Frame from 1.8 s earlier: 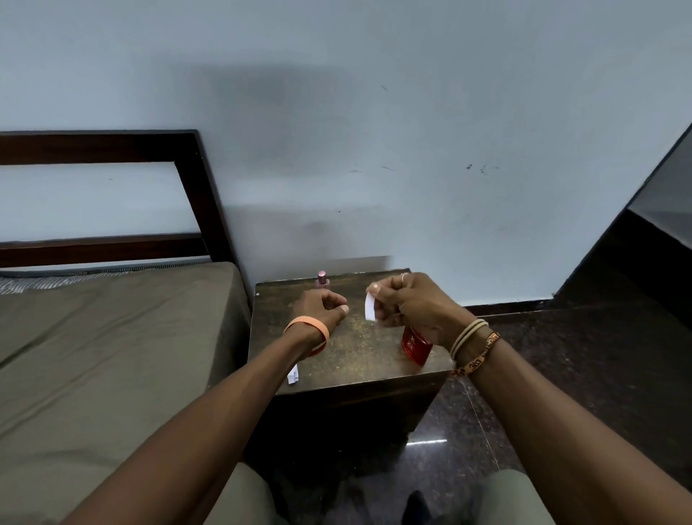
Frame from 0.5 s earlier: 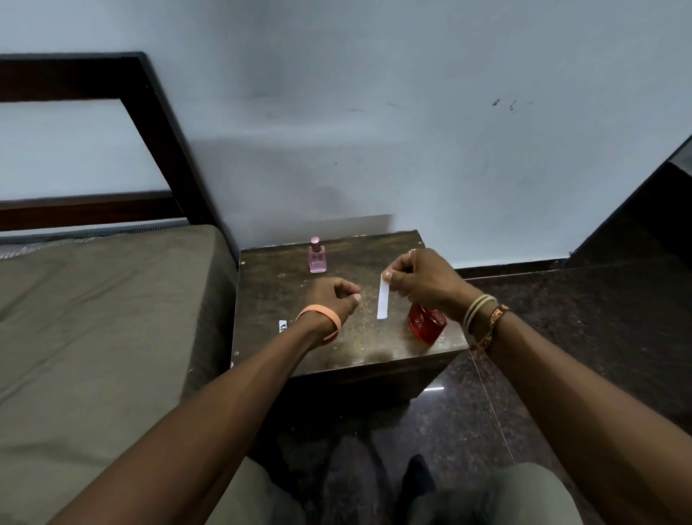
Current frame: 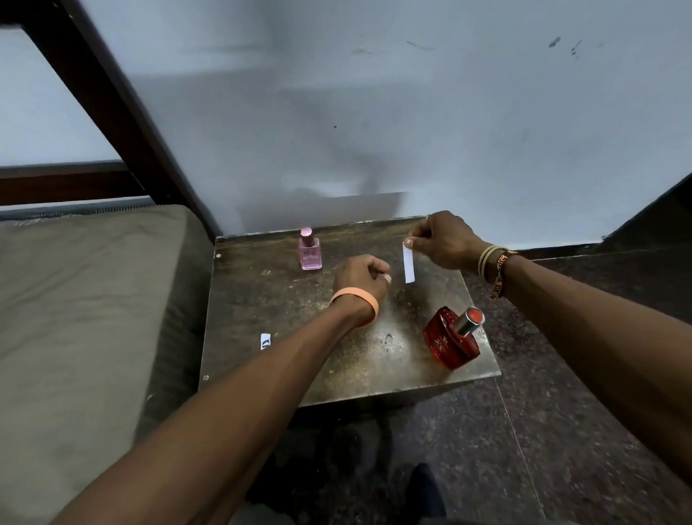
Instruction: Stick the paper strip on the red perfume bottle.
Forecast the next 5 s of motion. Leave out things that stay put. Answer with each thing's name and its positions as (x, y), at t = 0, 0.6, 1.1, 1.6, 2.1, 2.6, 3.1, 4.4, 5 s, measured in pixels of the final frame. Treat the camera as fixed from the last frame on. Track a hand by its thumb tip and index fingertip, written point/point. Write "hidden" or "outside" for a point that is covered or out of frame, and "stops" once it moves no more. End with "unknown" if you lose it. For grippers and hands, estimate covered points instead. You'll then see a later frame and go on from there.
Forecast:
red perfume bottle: (452, 337) (452, 337) (452, 337) (452, 337) (454, 328) (446, 320) stops
left hand: (386, 277)/(390, 272) (392, 267)/(397, 255) (385, 274)/(394, 267) (456, 356)/(439, 295) (493, 361)/(464, 326) (486, 347)/(463, 319) (494, 359)/(460, 324) (487, 356)/(460, 318) (487, 358)/(458, 319)
right hand: (407, 239)/(412, 249) (395, 250)/(395, 252) (432, 240)/(426, 234) (490, 321)/(501, 274) (460, 329)/(459, 322) (456, 324)/(458, 326) (446, 329)/(473, 312) (441, 327)/(465, 302) (436, 317)/(465, 305)

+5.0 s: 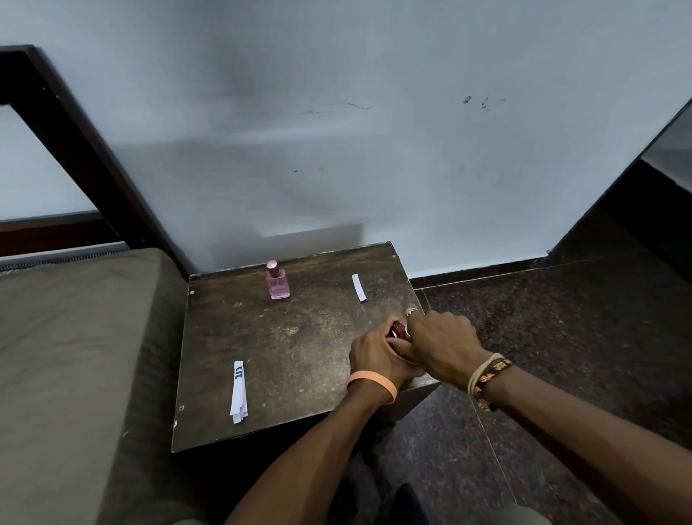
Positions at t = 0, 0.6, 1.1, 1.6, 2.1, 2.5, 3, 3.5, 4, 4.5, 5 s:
red perfume bottle: (399, 332) (400, 331) (401, 329) (406, 349) (401, 313) (370, 253) (360, 255) (359, 260) stops
left hand: (432, 360)/(406, 329) (429, 358)/(407, 327) (432, 359)/(409, 331) (383, 365)/(383, 326) (376, 310)/(378, 297) (346, 259)/(349, 248) (344, 261)/(342, 248) (345, 267)/(342, 254) (344, 274)/(339, 257) (334, 287)/(331, 272) (317, 300)/(325, 293)
right hand: (385, 328)/(411, 317) (386, 327)/(405, 314) (388, 326)/(411, 320) (399, 360)/(419, 349) (401, 323)/(415, 293) (373, 260)/(380, 241) (365, 258)/(371, 243) (364, 264)/(369, 249) (363, 269)/(370, 252) (386, 271)/(397, 252) (414, 270)/(420, 254)

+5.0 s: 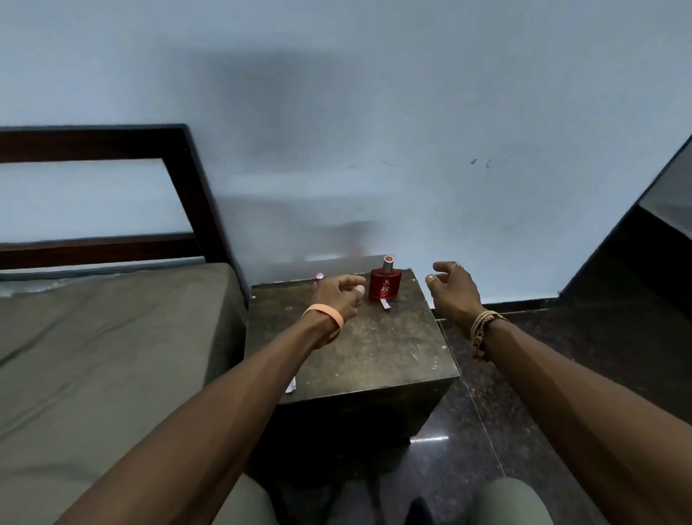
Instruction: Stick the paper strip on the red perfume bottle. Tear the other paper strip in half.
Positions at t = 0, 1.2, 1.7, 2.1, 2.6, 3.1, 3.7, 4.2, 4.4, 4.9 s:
bunch of white paper strips: (292, 385) (292, 385) (290, 370) (292, 364) (323, 370) (342, 365) (329, 340) (330, 342) (326, 342) (306, 354)
left hand: (360, 292)/(366, 286) (262, 379)/(264, 379) (279, 375)/(286, 370) (274, 373)/(280, 364) (308, 341)/(310, 340) (326, 344)/(325, 340) (323, 338)/(324, 335) (323, 338)/(324, 337) (318, 338)/(320, 336) (309, 350)/(311, 355)
right hand: (428, 276)/(433, 267) (276, 364)/(275, 379) (289, 368)/(283, 375) (286, 364)/(286, 364) (327, 360)/(322, 363) (333, 351)/(337, 368) (322, 343)/(331, 357) (326, 348)/(328, 356) (323, 345)/(325, 358) (311, 351)/(315, 365)

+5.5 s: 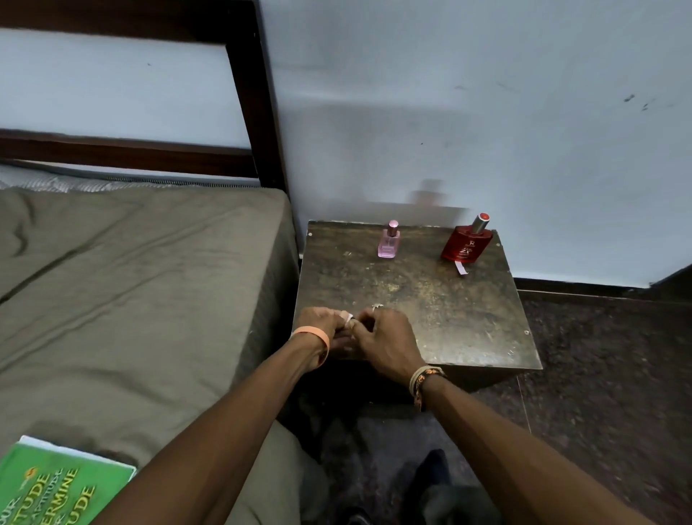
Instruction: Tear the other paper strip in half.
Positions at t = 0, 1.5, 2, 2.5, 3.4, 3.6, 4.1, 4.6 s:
white paper strip: hidden (447, 313) (482, 304) (462, 334) (455, 323) (458, 327) stops
left hand: (345, 324)/(348, 323) (435, 316)/(428, 310) (458, 321)/(450, 310) (453, 307)/(453, 300) (449, 314)/(448, 309) (452, 316)/(451, 313) (449, 317)/(448, 314) (381, 284)/(383, 280)
right hand: (350, 321)/(352, 332) (440, 310)/(438, 296) (463, 316)/(468, 299) (449, 342)/(455, 327) (447, 335)/(457, 330) (453, 339)/(460, 332) (466, 331)/(462, 332) (448, 307)/(450, 300)

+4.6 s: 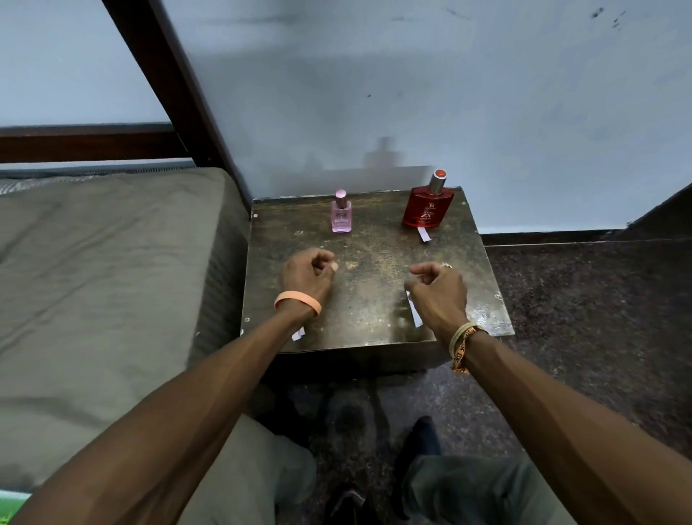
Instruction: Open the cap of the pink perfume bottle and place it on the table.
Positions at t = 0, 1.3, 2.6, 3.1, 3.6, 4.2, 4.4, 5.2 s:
pink perfume bottle: (342, 218) (427, 250) (468, 295) (470, 288) stops
pink perfume cap: (341, 197) (436, 226) (481, 284) (484, 276) stops
left hand: (333, 265)/(335, 260) (412, 256)/(425, 234) (482, 295)/(479, 268) (482, 284)/(488, 270) (481, 288)/(486, 267) (480, 285)/(486, 261) (483, 289)/(493, 263) (474, 283)/(488, 262)
right hand: (407, 282)/(409, 273) (431, 248)/(432, 232) (476, 299)/(469, 291) (472, 292)/(469, 295) (472, 290)/(470, 296) stops

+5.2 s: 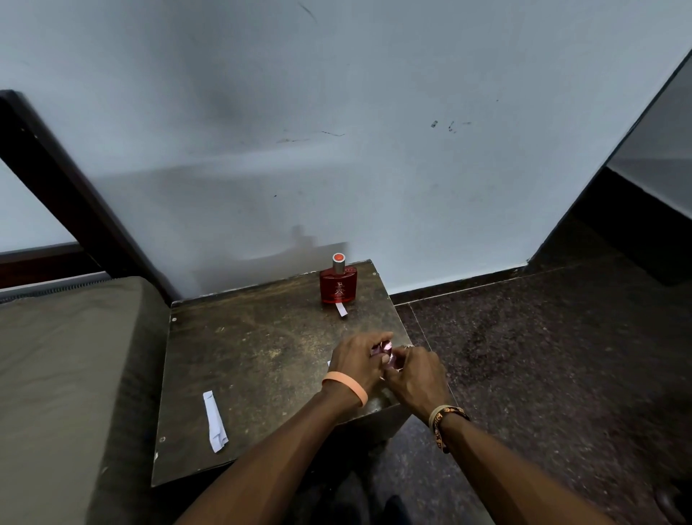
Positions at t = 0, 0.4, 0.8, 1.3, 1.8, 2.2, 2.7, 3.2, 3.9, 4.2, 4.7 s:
pink perfume cap: (387, 347) (387, 347) (388, 347) (384, 347) (375, 332) (286, 319) (187, 333) (196, 345) (201, 354) stops
left hand: (381, 353)/(390, 331) (386, 355)/(388, 331) (388, 355)/(389, 333) (381, 355)/(388, 339) (378, 346)/(379, 327) (297, 332)/(293, 311) (193, 341)/(190, 320) (198, 345)/(199, 332) (200, 366)/(191, 337) (187, 343)/(182, 305) (334, 319)/(339, 289)
right hand: (379, 358)/(383, 363) (382, 358)/(384, 361) (384, 359)/(385, 361) (379, 363)/(380, 362) (375, 365)/(392, 334) (301, 323)/(290, 301) (196, 333)/(173, 328) (203, 344)/(189, 340) (217, 345)/(213, 329) (253, 323)/(246, 305) (387, 303)/(375, 283)

